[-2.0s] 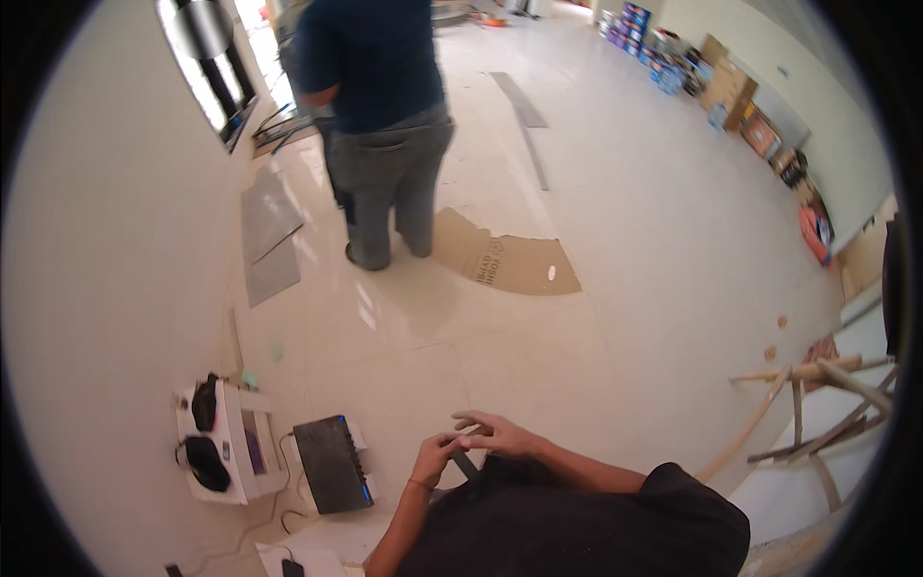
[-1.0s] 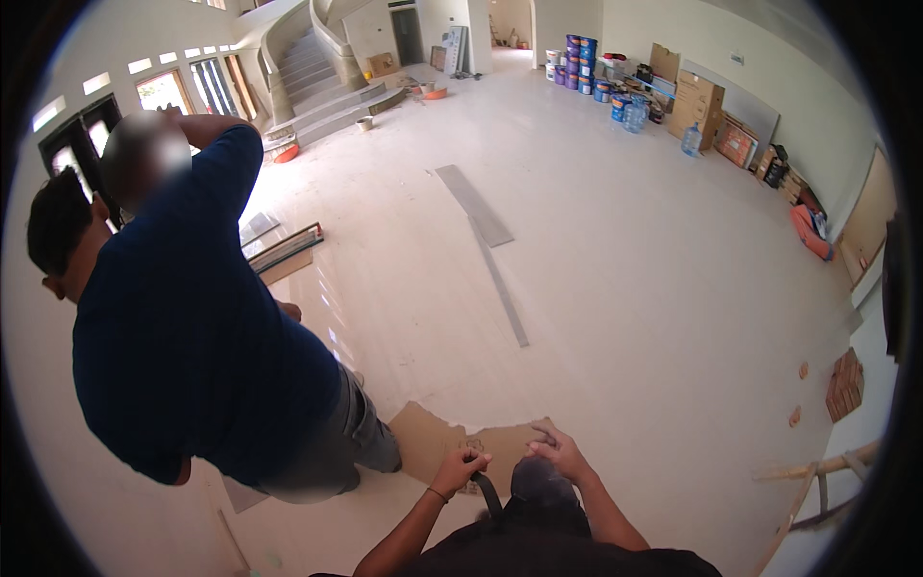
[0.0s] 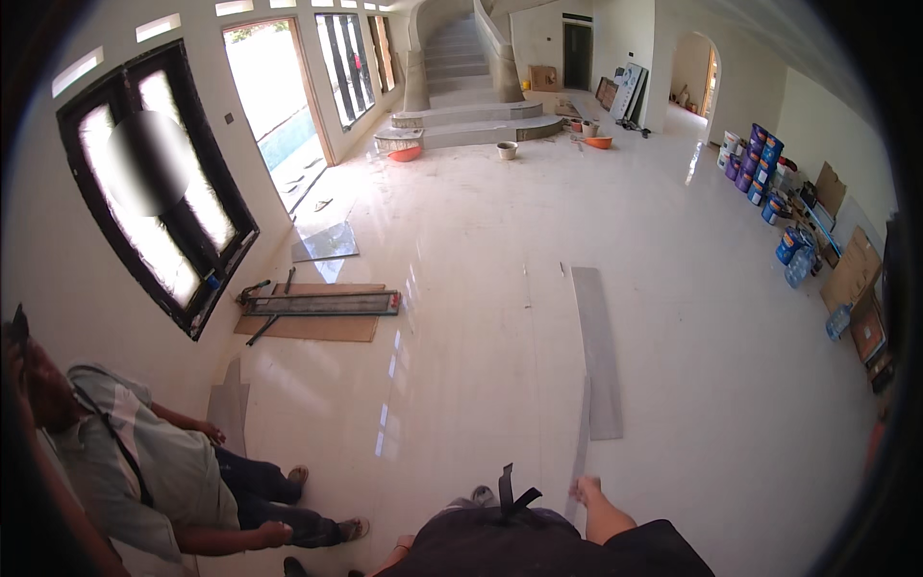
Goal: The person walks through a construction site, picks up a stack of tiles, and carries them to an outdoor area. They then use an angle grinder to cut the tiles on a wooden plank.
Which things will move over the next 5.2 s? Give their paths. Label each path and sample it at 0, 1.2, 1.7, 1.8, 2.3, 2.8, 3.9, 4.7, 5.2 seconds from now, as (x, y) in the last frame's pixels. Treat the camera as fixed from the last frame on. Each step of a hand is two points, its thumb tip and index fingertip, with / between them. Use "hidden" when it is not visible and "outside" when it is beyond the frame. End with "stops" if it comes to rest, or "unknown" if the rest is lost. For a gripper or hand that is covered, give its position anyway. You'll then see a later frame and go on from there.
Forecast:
left hand: (424, 536)/(418, 537) (386, 255)/(388, 259) (366, 203)/(367, 206) (364, 198)/(364, 200) (335, 182)/(336, 184) (310, 170)/(311, 172) (246, 171)/(246, 173) (239, 170)/(239, 171) (260, 149)/(260, 151)
right hand: (576, 479)/(573, 482) (470, 225)/(471, 228) (441, 182)/(441, 186) (424, 162)/(424, 164) (383, 154)/(384, 156) (355, 148)/(356, 150) (286, 165)/(287, 166) (274, 154)/(274, 155) (280, 107)/(284, 104)

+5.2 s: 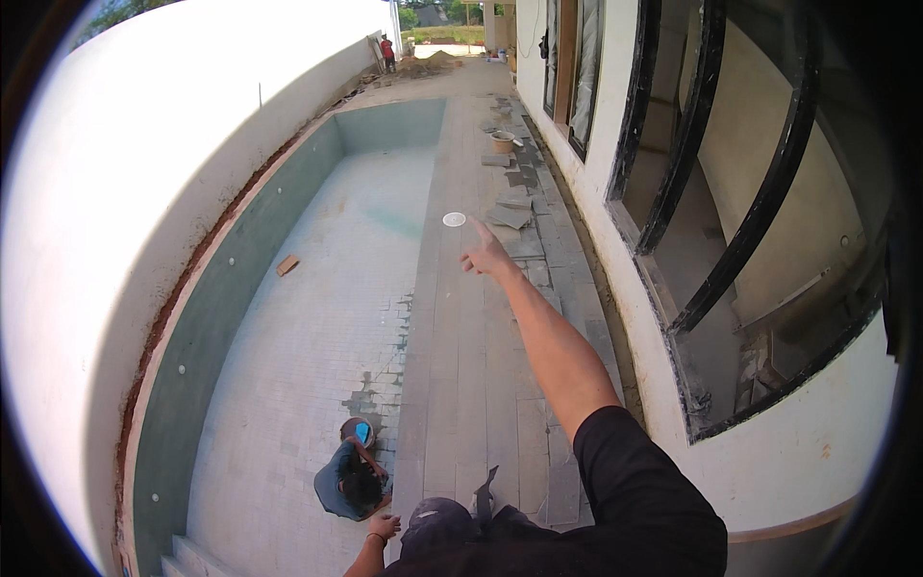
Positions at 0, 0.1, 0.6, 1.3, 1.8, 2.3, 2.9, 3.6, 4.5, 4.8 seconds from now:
left hand: (396, 518)/(397, 519) (398, 484)/(400, 486) (389, 380)/(390, 387) (434, 238)/(435, 244) (431, 158)/(430, 163) (447, 142)/(447, 146) (443, 106)/(442, 110) (471, 91)/(467, 97) (482, 97)/(475, 96) (483, 96)/(476, 95)
right hand: (470, 264)/(478, 234) (442, 128)/(451, 99) (418, 64)/(422, 49) (451, 59)/(452, 49) (457, 44)/(460, 36) (458, 61)/(455, 59) (501, 114)/(501, 116) (509, 102)/(509, 104) (527, 134)/(533, 133) (525, 133)/(534, 133)

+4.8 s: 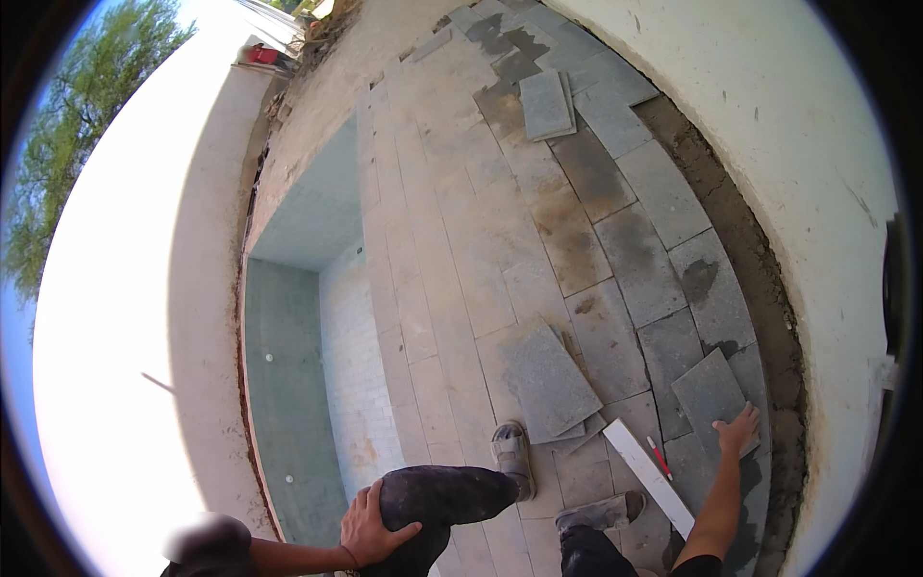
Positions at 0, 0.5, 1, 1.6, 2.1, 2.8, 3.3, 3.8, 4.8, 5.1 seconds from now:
grey stone tile: (714, 402) (701, 410) (678, 451) (691, 370) (559, 95) (541, 106) (547, 111) (545, 111) (498, 67) outside
stack of grey stone tiles: (547, 105) (547, 105) (547, 105) (547, 105) (547, 105) (536, 103) (544, 107) (543, 108) (499, 69) outside
left hand: (419, 526)/(375, 482) (411, 530)/(374, 483) (414, 522)/(393, 489) (333, 374)/(345, 384) (421, 129)/(427, 143) (528, 120)/(527, 143) (533, 121)/(533, 149) (533, 122)/(532, 152) (495, 78)/(504, 101) (351, 2)/(371, 18)
right hand: (718, 429)/(752, 404) (714, 447)/(753, 427) (698, 465)/(704, 463) (688, 405)/(722, 398) (575, 104)/(590, 113) (552, 111)/(567, 113) (558, 118)/(574, 119) (556, 112)/(582, 120) (507, 66)/(526, 82) outside

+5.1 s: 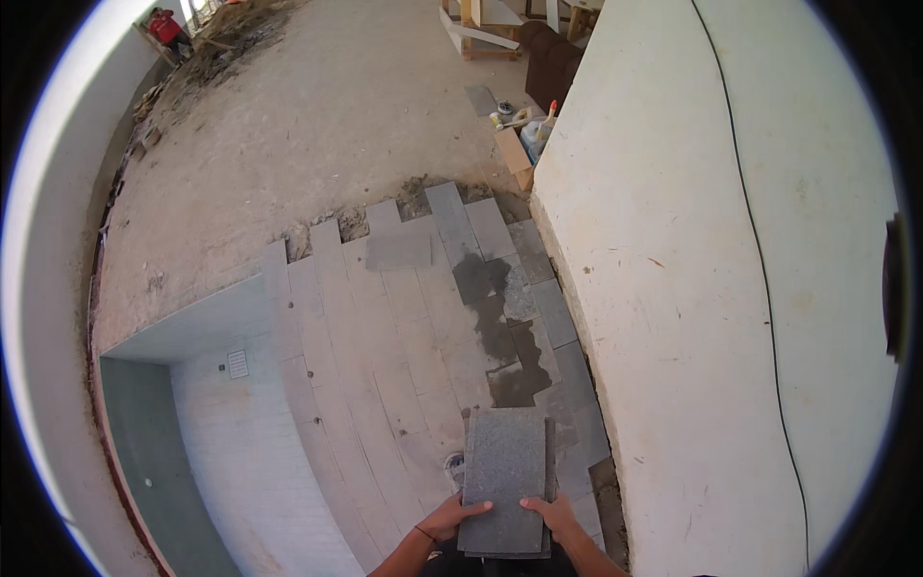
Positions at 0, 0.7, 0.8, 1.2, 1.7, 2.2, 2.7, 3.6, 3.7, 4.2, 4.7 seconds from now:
grey stone tile: (505, 480) hidden hidden hidden (248, 41) (269, 3) outside outside outside outside outside
stack of grey stone tiles: (506, 483) hidden hidden hidden (254, 33) outside outside outside outside outside outside
right hand: (523, 497)/(530, 485) (390, 162)/(409, 167) (415, 154)/(431, 166) (386, 289)/(379, 303) (412, 6)/(414, 9) (374, 31)/(377, 35) outside outside outside outside outside

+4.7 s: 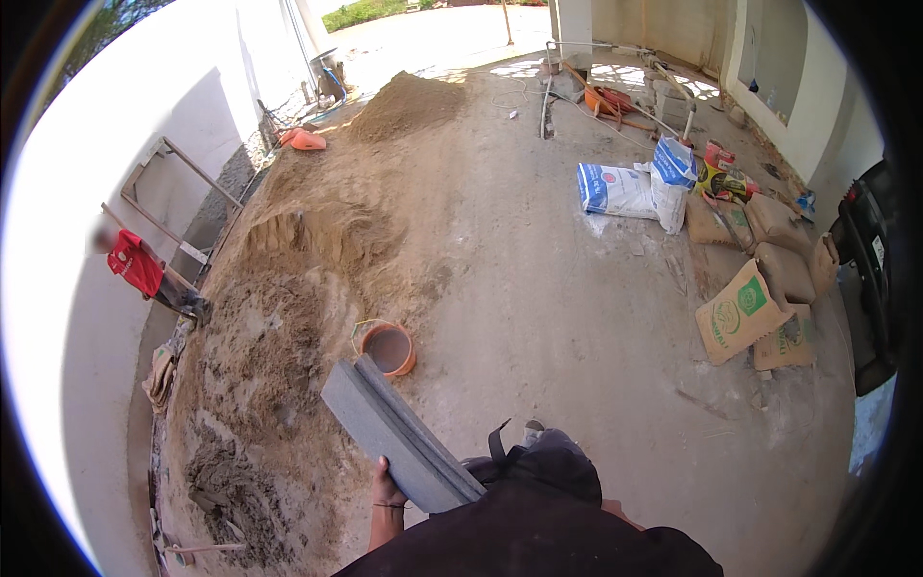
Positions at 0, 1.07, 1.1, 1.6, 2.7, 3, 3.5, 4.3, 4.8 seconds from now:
grey stone tile: (392, 440) (411, 121) (410, 115) (411, 76) (418, 43) (420, 38) (416, 33) (393, 32) (377, 32)
stack of grey stone tiles: (401, 434) (415, 120) (415, 115) (415, 76) (420, 44) (422, 38) (417, 33) (393, 32) (378, 33)
left hand: (382, 459)/(398, 440) (405, 117)/(411, 127) (405, 112)/(410, 121) (407, 73)/(412, 81) (417, 41)/(419, 45) (420, 36)/(421, 40) (415, 31)/(416, 35) (393, 31)/(394, 33) (377, 31)/(378, 33)
right hand: (594, 505)/(597, 502) (528, 181)/(530, 186) (521, 162)/(523, 166) (488, 95)/(490, 98) (475, 58)/(477, 60) (477, 66)/(477, 67) (454, 27)/(455, 29) (435, 41)/(436, 41) (398, 31)/(398, 32)

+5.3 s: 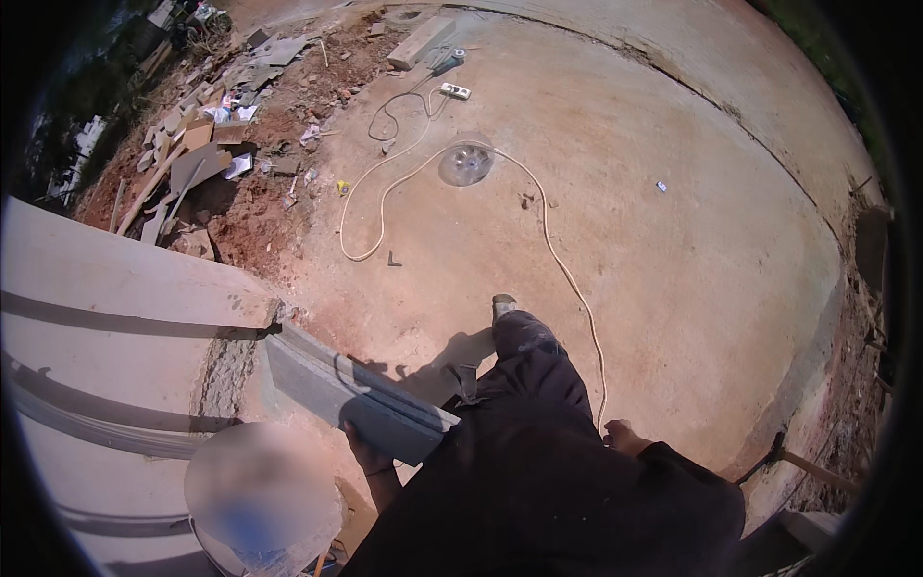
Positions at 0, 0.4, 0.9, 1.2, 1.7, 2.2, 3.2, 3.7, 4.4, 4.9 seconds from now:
grey stone tile: (350, 404) (324, 226) (310, 67) (327, 40) (360, 28) (375, 45) (382, 57) (383, 59) (416, 45) (431, 53)
stack of grey stone tiles: (359, 394) (329, 215) (308, 64) (326, 36) (360, 27) (376, 44) (381, 57) stops
left hand: (340, 427)/(360, 401) (308, 242)/(326, 238) (298, 69)/(301, 86) (316, 44)/(320, 54) (349, 26)/(356, 38) (368, 42)/(364, 56) (371, 56)/(369, 66) (368, 74)/(370, 79) (403, 40)/(407, 41) (435, 36)/(439, 36)
right hand: (601, 416)/(597, 418) (385, 128)/(387, 141) (320, 50)/(326, 54) (334, 26)/(345, 31) (368, 17)/(376, 23) (382, 37)/(389, 42) (393, 45)/(399, 45) (389, 47)/(398, 48) (417, 55)/(418, 56) (412, 55)/(409, 57)

